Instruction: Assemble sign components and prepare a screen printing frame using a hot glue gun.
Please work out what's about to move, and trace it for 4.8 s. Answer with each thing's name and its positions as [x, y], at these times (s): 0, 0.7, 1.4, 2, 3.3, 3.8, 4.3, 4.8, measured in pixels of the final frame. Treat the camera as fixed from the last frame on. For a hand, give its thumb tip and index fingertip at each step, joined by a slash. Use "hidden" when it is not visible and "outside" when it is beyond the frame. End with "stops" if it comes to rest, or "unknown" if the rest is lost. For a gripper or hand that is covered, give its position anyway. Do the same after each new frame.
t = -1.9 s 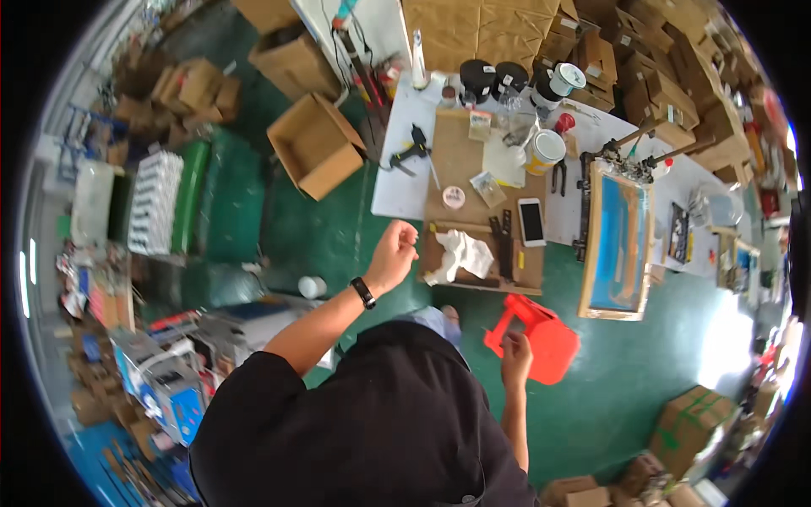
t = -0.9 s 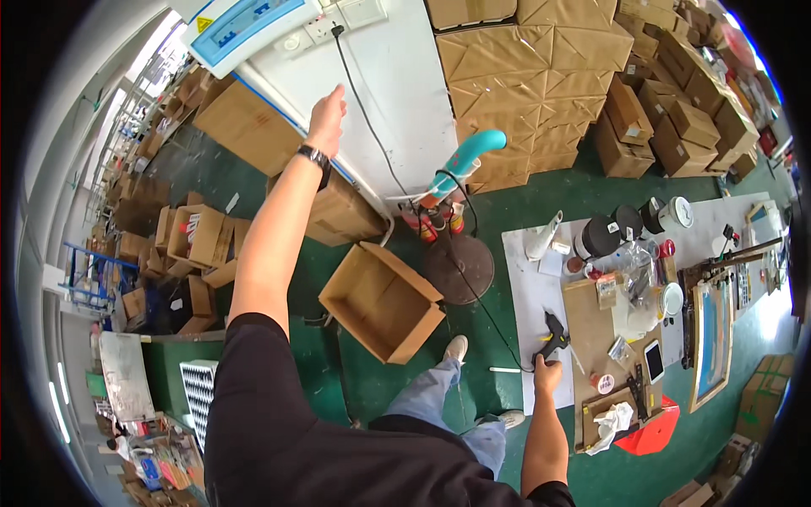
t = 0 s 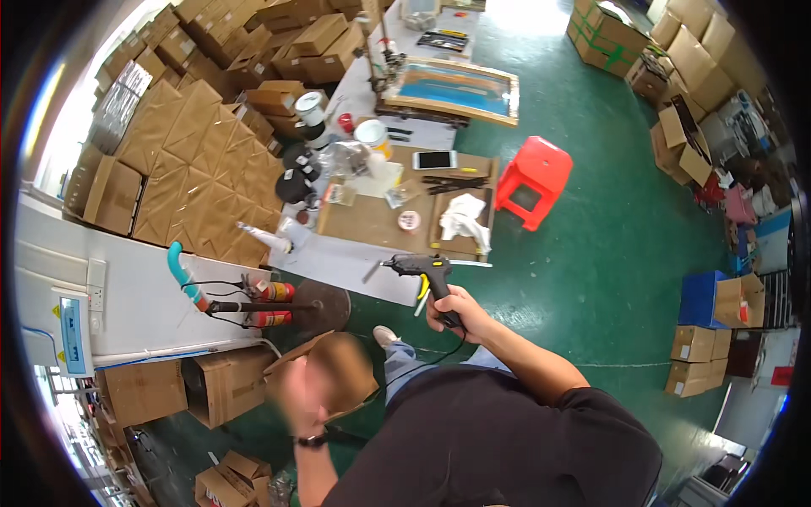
black hot glue gun: [427, 273] [685, 174] [586, 46] [515, 66] [515, 74] [510, 70] [498, 69] [478, 64]
left hand: [307, 364]/[312, 378] [615, 215]/[610, 218] [524, 133]/[522, 137] [494, 144]/[485, 146] unknown
right hand: [440, 305]/[436, 306] [672, 205]/[666, 204] [589, 60]/[588, 62] [516, 76]/[516, 78] [517, 85]/[518, 88] [517, 77]/[514, 81] [510, 74]/[502, 78] [487, 68]/[479, 74]

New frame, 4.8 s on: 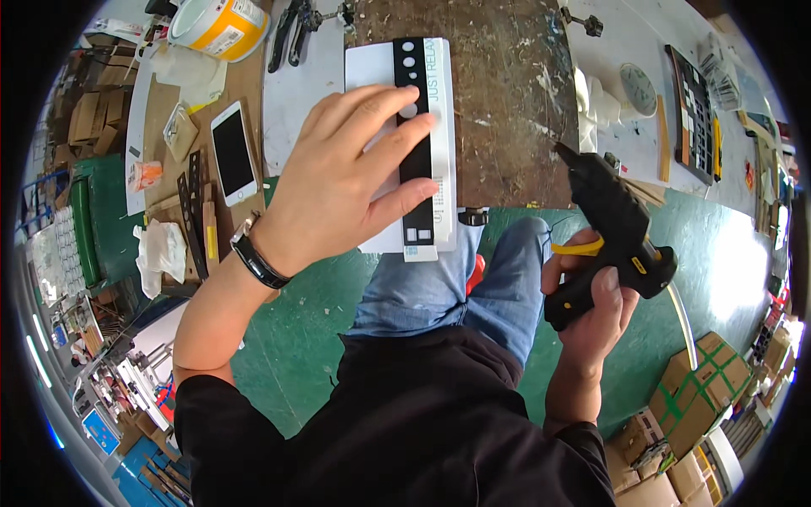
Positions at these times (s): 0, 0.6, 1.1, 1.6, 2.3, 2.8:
black hot glue gun: [608, 234] [549, 92] [533, 74] [536, 90] [536, 233] [530, 249]
left hand: [419, 184]/[423, 131] [424, 184]/[432, 134] [426, 187]/[431, 135] [426, 187]/[433, 132] [408, 171]/[433, 130] [406, 170]/[433, 129]
right hand: [608, 268]/[587, 225] [561, 112]/[531, 116] [527, 91]/[514, 103] [536, 109]/[522, 118] [524, 264]/[517, 252] [518, 275]/[511, 264]

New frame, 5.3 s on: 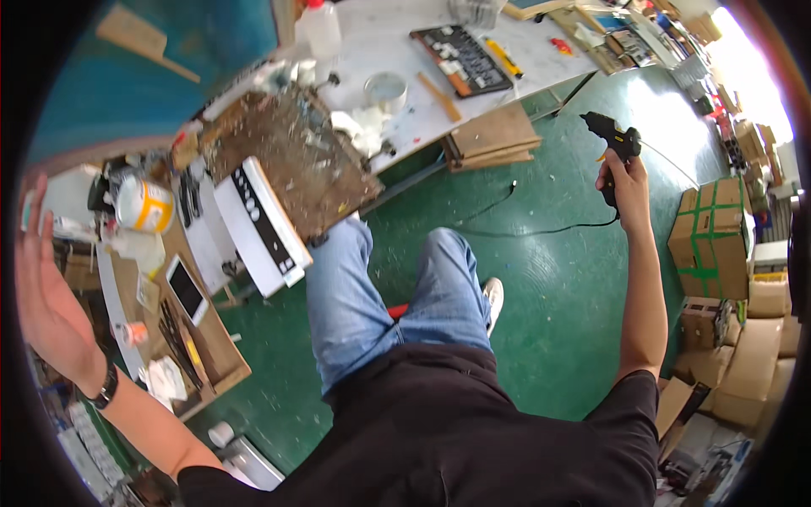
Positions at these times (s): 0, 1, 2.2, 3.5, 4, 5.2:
black hot glue gun: [615, 142] [534, 50] [542, 54] stops
wooden screen printing frame with blue mesh: [139, 63] [109, 128] [274, 230] [304, 212] [298, 220] [286, 215]
right hand: [613, 157]/[607, 152] [551, 73]/[549, 53] [478, 110]/[462, 86] [457, 120]/[459, 108] [457, 122]/[465, 120] [376, 113]/[377, 146]

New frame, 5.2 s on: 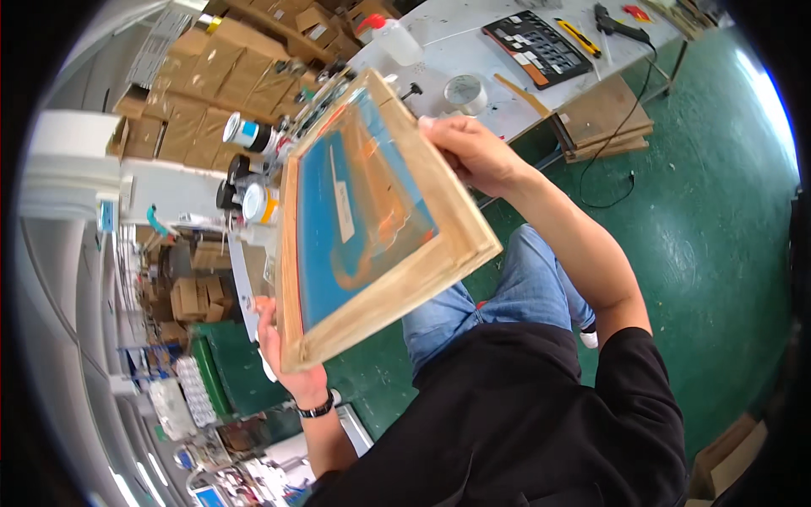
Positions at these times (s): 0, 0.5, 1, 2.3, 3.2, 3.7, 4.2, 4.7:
wooden screen printing frame with blue mesh: [361, 215] [338, 263] [243, 285] [346, 255] [363, 247] [353, 256] [361, 249] [367, 247]
small thin wooden stick: hidden hidden hidden [308, 235] [331, 246] stops
left hand: [267, 329]/[271, 301] [312, 306]/[306, 291] [216, 323]/[215, 288] [371, 306]/[368, 287] [352, 261]/[348, 240] [350, 269]/[343, 246] [357, 264]/[348, 245] [361, 264]/[348, 242]
right hand: [425, 124]/[432, 152] [495, 98]/[486, 84] [491, 106]/[476, 104] [304, 226]/[301, 228] [324, 236]/[330, 239] stops

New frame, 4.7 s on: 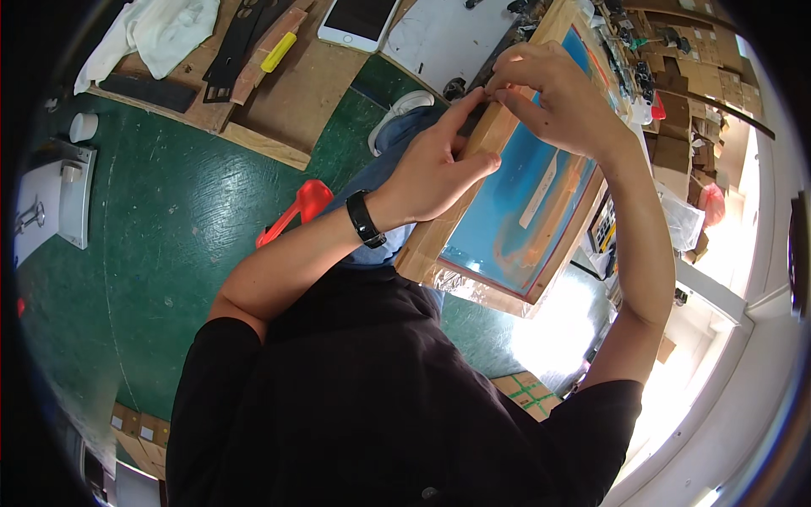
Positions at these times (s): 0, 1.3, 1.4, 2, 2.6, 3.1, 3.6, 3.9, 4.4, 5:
wooden screen printing frame with blue mesh: [520, 177] [525, 183] [525, 183] [533, 179] [529, 178] [531, 176] [533, 172] [542, 162] [542, 159] [524, 161]
left hand: [488, 163]/[481, 102] [487, 160]/[489, 106] [486, 160]/[488, 106] [470, 156]/[480, 103] [459, 146]/[473, 89] [460, 146]/[473, 90] [463, 149]/[474, 91] [462, 152]/[474, 93] [463, 157]/[474, 98] [480, 158]/[485, 100]
right hand: [507, 92]/[503, 94] [508, 89]/[505, 95] [510, 89]/[505, 94] [532, 225]/[529, 201] [508, 213]/[518, 189] [509, 212]/[518, 187] [520, 195]/[526, 173] [555, 140]/[555, 119] [578, 171]/[575, 153] [564, 264]/[559, 250]

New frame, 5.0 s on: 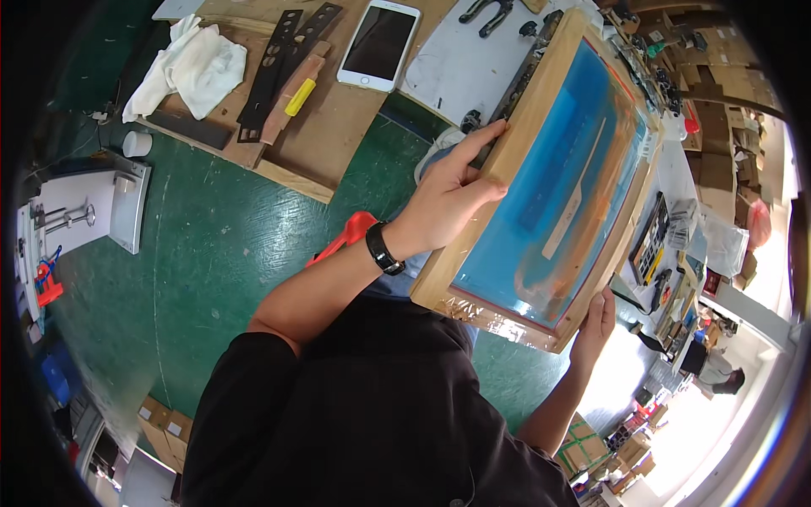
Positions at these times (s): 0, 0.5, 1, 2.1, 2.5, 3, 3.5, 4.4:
left hand: [498, 190]/[501, 130] [495, 191]/[501, 131] [492, 190]/[500, 131] [492, 190]/[498, 133] [492, 191]/[499, 135] [486, 189]/[496, 133] [483, 184]/[492, 126] [464, 169]/[476, 122]
right hand: [600, 298]/[596, 283] [599, 298]/[596, 284] [598, 297]/[598, 283] [596, 298]/[596, 283] [631, 263]/[637, 242] [550, 234]/[541, 215] [547, 231]/[538, 209] [663, 235]/[670, 221]

